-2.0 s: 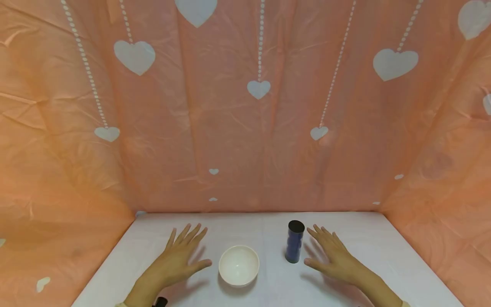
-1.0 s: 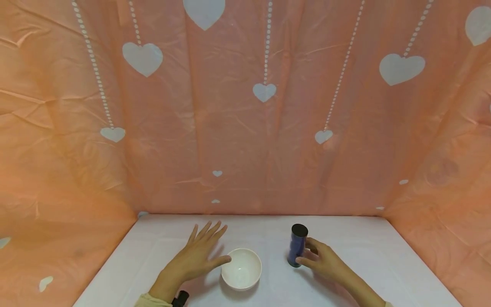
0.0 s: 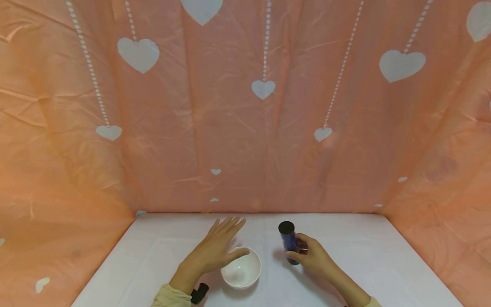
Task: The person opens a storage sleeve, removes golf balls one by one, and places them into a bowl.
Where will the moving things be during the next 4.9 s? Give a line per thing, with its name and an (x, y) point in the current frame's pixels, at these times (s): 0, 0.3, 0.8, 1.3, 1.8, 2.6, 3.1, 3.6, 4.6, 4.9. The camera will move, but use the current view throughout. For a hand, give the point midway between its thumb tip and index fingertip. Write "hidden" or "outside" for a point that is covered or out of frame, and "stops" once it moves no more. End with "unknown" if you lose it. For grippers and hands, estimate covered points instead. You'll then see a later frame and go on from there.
clear plastic storage tube with black base: (290, 245) (288, 244) (287, 247) (283, 252) (279, 256) (278, 255) (277, 257) (277, 259) (274, 263) (274, 264)
black round tube cap: (286, 228) (280, 228) (271, 237) (264, 245) (259, 248) (255, 246) (254, 247) (254, 252) (251, 258) (250, 259)
blue golf ball: (288, 239) (285, 238) (279, 243) (272, 249) (268, 252) (265, 250) (263, 252) (262, 255) (260, 261) (260, 261)
blue golf ball: (291, 247) (289, 245) (287, 248) (283, 254) (280, 257) (278, 256) (276, 258) (276, 260) (273, 264) (273, 265)
blue golf ball: (294, 255) (295, 254) (296, 253) (294, 257) (291, 261) (290, 260) (289, 263) (289, 263) stops
left hand: (244, 236) (245, 235) (254, 240) (261, 247) (260, 249) (253, 247) (251, 250) (253, 254) (252, 261) (253, 261)
right hand: (285, 248) (282, 245) (280, 249) (278, 257) (275, 260) (275, 261) (273, 263) (272, 265) (270, 269) (270, 269)

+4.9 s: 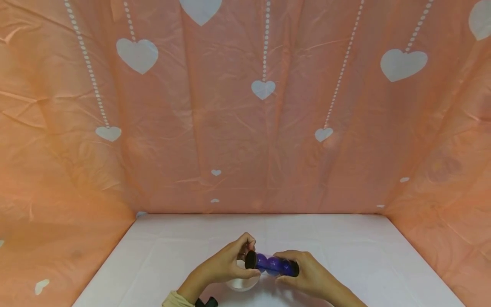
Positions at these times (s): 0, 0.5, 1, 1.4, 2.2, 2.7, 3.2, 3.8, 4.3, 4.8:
clear plastic storage tube with black base: (275, 265) (277, 259) (276, 258) (276, 259) (277, 257) stops
black round tube cap: (250, 260) (253, 250) (251, 250) (251, 253) (252, 249) (247, 242) (236, 233) (228, 233) (223, 236) (221, 242)
blue golf ball: (260, 263) (263, 255) (261, 254) (261, 256) (261, 253) stops
blue golf ball: (274, 266) (276, 260) (275, 259) (274, 260) (275, 257) (277, 256) stops
blue golf ball: (287, 268) (289, 264) (289, 262) (288, 264) (289, 261) (290, 260) stops
left hand: (253, 263) (255, 253) (253, 253) (251, 255) (252, 252) (245, 243) (235, 234) (227, 232) (222, 236) (219, 242)
right hand: (270, 271) (272, 265) (273, 264) (273, 266) (275, 263) stops

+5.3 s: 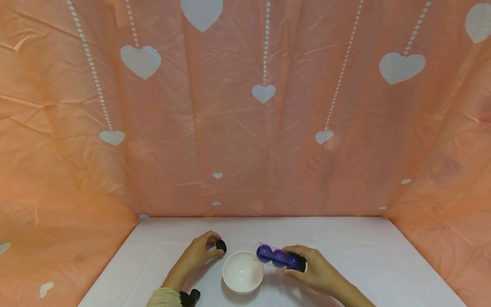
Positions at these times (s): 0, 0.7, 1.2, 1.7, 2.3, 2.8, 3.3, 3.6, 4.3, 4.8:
blue golf ball: (264, 253) (265, 251) (267, 249) (267, 250) (265, 253) (265, 253) (266, 254) (264, 254) (258, 254) (253, 255)
left hand: (219, 247) (216, 246) (231, 240) (249, 246) (255, 251) (256, 254) (256, 254) (257, 255) (256, 256) (252, 256)

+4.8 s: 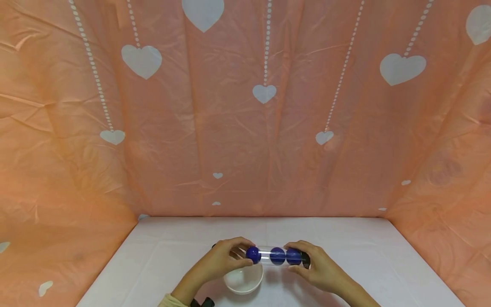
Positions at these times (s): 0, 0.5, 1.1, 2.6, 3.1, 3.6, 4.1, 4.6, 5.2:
blue golf ball: (253, 255) (247, 258) (247, 266) (240, 282) stops
blue golf ball: (278, 256) (283, 255) (283, 255) (281, 258) (280, 259) (278, 259) (272, 260) (261, 259) (257, 259)
blue golf ball: (294, 257) (299, 256) (298, 256) (297, 259) (296, 259) (294, 260) (289, 260) (279, 259) (273, 260)
left hand: (252, 257) (245, 260) (245, 266) (252, 258) stops

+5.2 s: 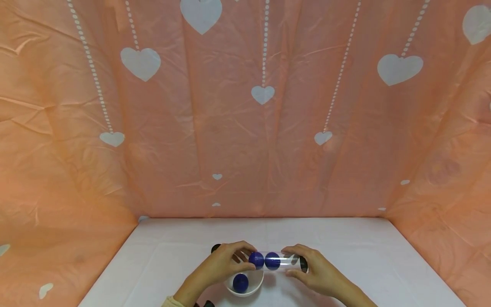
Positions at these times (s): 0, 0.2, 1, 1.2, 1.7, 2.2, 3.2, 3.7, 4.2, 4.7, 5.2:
blue golf ball: (256, 260) (255, 261) (249, 256) (247, 256) (247, 259) (249, 263) (251, 275) stops
blue golf ball: (272, 261) (272, 261) (274, 260) (277, 259) (291, 260) (296, 259) (296, 261) (296, 261) (295, 262) (295, 261) (287, 261)

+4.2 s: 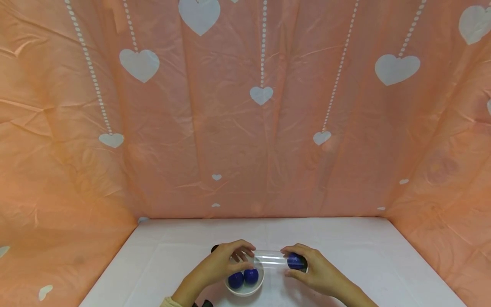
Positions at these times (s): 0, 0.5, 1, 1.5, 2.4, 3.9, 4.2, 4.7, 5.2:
clear plastic storage tube with black base: (281, 261) (280, 261) (280, 261) (280, 261) (280, 261) (281, 259) (283, 256) (285, 253) (288, 248)
blue golf ball: (295, 262) (294, 261) (286, 261) (267, 261) (254, 260) (243, 259) (243, 260) (243, 261) (243, 268)
left hand: (253, 260) (253, 262) (253, 262) (253, 263) (252, 262) (241, 261) (241, 262) (241, 263) (243, 256)
right hand: (279, 263) (279, 264) (279, 264) (279, 263) (279, 264) (281, 261) (281, 259) (283, 257) (285, 255)

